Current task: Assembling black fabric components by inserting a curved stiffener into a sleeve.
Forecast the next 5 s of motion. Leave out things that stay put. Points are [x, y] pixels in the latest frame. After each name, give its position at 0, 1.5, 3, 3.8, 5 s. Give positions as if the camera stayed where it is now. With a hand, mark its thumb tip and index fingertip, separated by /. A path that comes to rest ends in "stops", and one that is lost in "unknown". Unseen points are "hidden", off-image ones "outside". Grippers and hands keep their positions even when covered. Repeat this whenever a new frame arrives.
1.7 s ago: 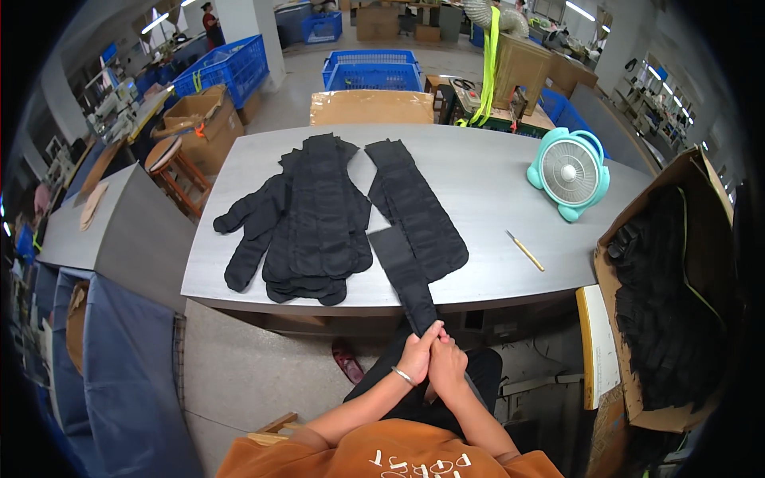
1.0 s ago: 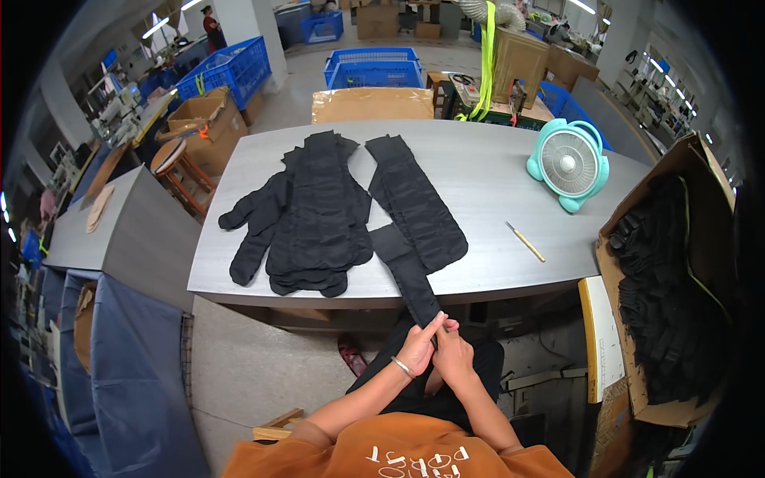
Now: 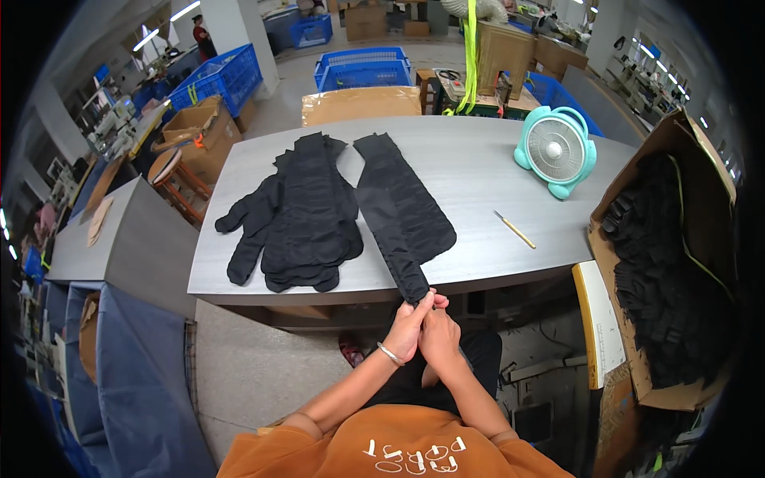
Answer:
black fabric sleeve: [393, 245] [373, 258] [401, 285] [403, 280] [456, 269]
gray foam stiffener strip: hidden [469, 360] [468, 379] [468, 376] [450, 356]
left hand: [428, 291]/[439, 297] [411, 289]/[427, 298] [427, 303]/[433, 319] [427, 299]/[433, 308] [467, 312]/[472, 320]
right hand: [424, 318]/[422, 304] [423, 322]/[417, 310] [430, 349]/[430, 339] [435, 345]/[433, 336] [454, 220]/[461, 237]

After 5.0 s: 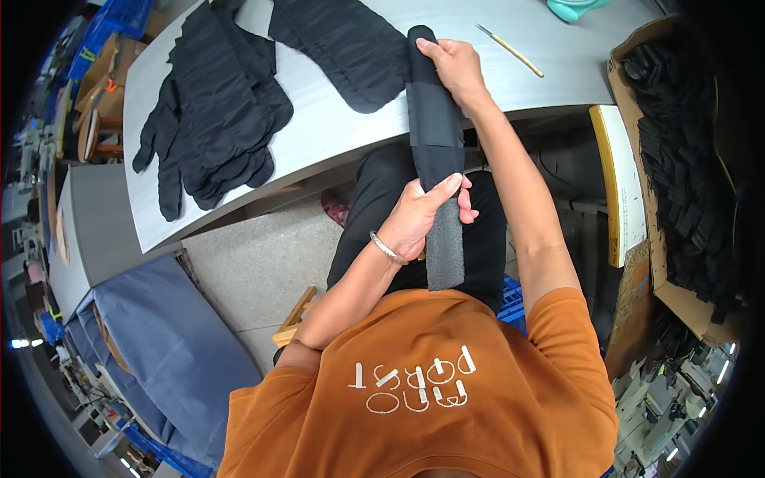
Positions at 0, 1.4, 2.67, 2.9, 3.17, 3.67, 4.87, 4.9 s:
black fabric sleeve: [434, 110] [432, 119] [423, 127] [436, 108] [444, 119] [438, 116] [436, 134] [436, 135]
gray foam stiffener strip: [445, 239] [443, 242] [425, 251] [419, 234] [432, 229] [441, 230] [441, 244] [440, 245]
left hand: [459, 175]/[468, 184] [396, 150]/[458, 158] [439, 194]/[449, 204] [421, 155]/[456, 177] [396, 145]/[468, 167] [436, 145]/[466, 171] [452, 169]/[466, 181] [454, 174]/[465, 184]
right hand: [419, 43]/[432, 64] [409, 39]/[427, 56] [415, 48]/[431, 65] [453, 26]/[453, 55] [446, 36]/[455, 53] [430, 28]/[448, 49] [425, 32]/[435, 41] [424, 32]/[435, 41]

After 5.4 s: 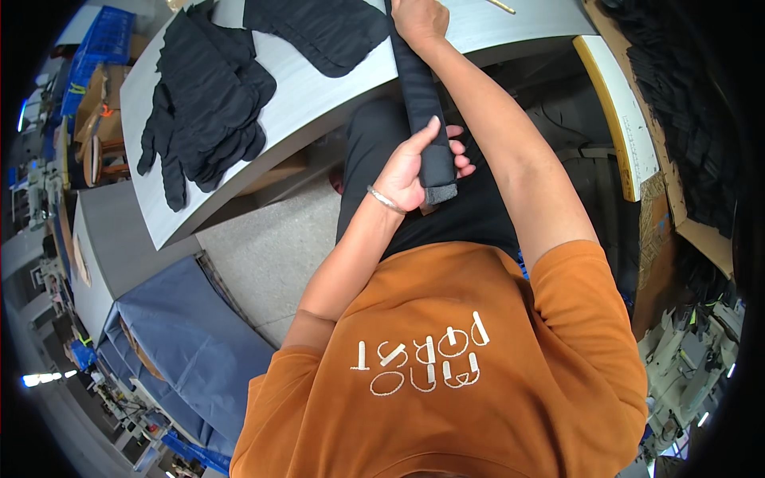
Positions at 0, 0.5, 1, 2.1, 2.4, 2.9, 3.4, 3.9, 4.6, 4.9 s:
black fabric sleeve: [418, 91] [413, 102] [400, 114] [412, 65] [412, 65] [420, 125] [401, 101] [399, 93] [393, 88] [425, 112]
wooden-handled awl: [500, 5] [500, 5] [500, 5] [500, 5] [500, 5] [500, 5] [500, 5] [500, 5] [468, 44] [440, 79]
left hand: [438, 121]/[463, 133] [439, 174]/[448, 170] [399, 238]/[411, 224] [419, 127]/[417, 126] [436, 138]/[436, 136] [383, 37]/[386, 36] [356, 54]/[357, 40] [346, 46]/[340, 34] [358, 59]/[367, 45] [401, 84]/[408, 65]
right hand: outside outside/[403, 0] outside [433, 148]/[435, 162] [438, 152]/[437, 166] [465, 205]/[470, 216] [442, 118]/[449, 81] [407, 20]/[405, 23] [457, 38]/[443, 23] [452, 89]/[443, 63]

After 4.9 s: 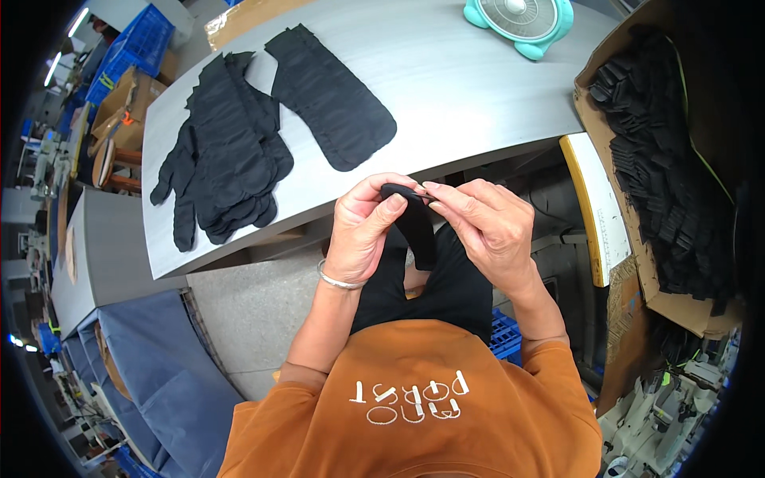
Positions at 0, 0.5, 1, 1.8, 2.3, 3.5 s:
black fabric sleeve: [416, 225] [412, 257] [411, 248] [410, 259] [409, 252] [433, 182]
wooden-handled awl: [432, 198] [448, 235] [466, 226] [430, 240] [474, 261] [464, 260]
left hand: [401, 199]/[409, 182] [422, 229]/[429, 214] [406, 211]/[407, 192] [404, 231]/[409, 214] [409, 230]/[413, 213] [450, 127]/[431, 97]
right hand: [440, 205]/[436, 186] [464, 239]/[463, 227] [438, 213]/[441, 190] [438, 246]/[438, 221] [439, 241]/[433, 227] [436, 245]/[432, 249]

